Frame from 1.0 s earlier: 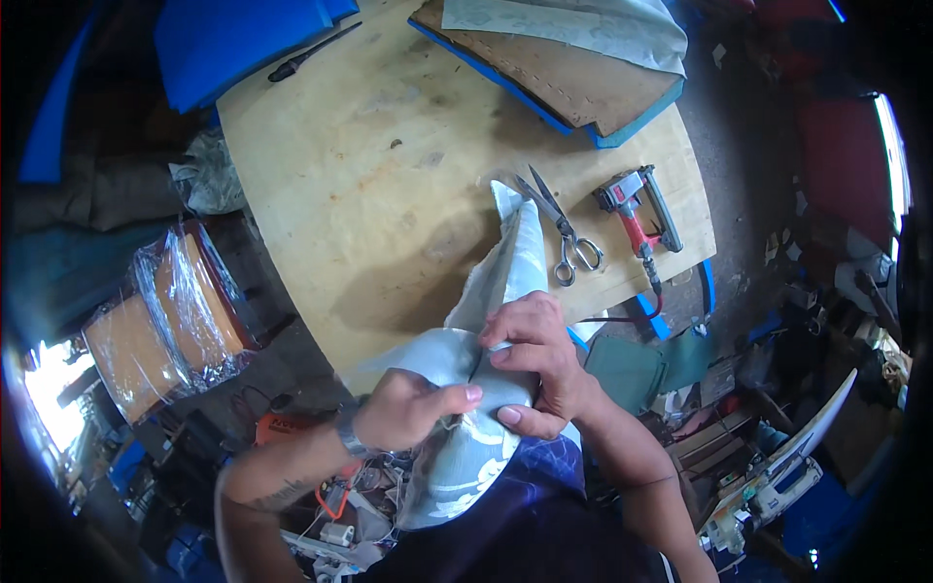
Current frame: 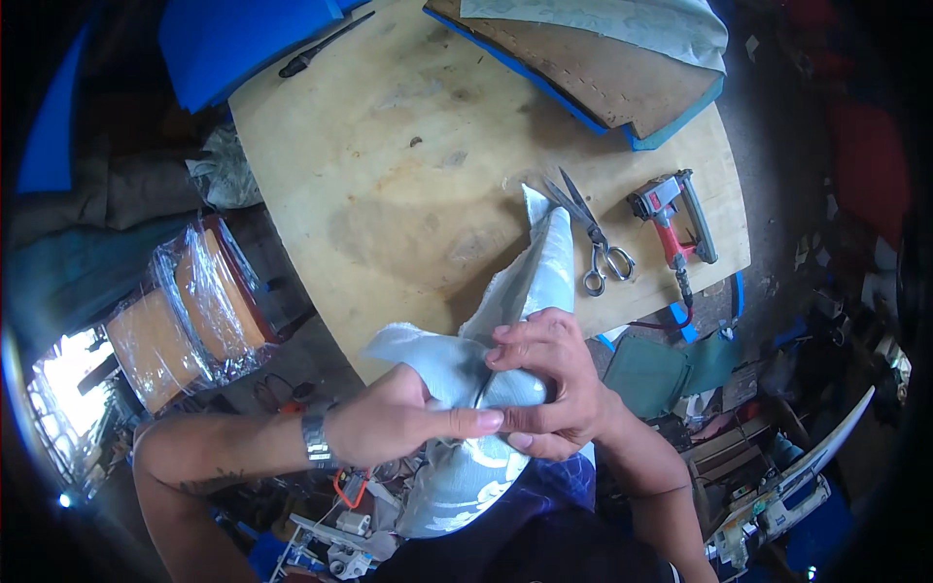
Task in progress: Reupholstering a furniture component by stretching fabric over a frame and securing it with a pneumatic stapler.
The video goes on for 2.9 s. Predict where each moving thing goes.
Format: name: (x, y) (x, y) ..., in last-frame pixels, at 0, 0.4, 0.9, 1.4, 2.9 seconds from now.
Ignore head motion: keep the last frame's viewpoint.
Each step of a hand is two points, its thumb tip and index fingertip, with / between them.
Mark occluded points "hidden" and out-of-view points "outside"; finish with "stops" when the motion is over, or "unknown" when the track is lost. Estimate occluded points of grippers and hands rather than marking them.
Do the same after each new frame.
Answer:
panel covered in pale blue patterned fabric: (509, 385) (503, 397) (489, 376) (484, 359) (492, 335)
left hand: (491, 410)/(505, 393) (476, 403)/(487, 379) (473, 397)/(486, 383) (461, 388)/(474, 372) (431, 365)/(444, 322)
right hand: (506, 433)/(488, 417) (509, 435)/(496, 422) (496, 428)/(484, 413) (494, 406)/(480, 385) (509, 440)/(511, 342)

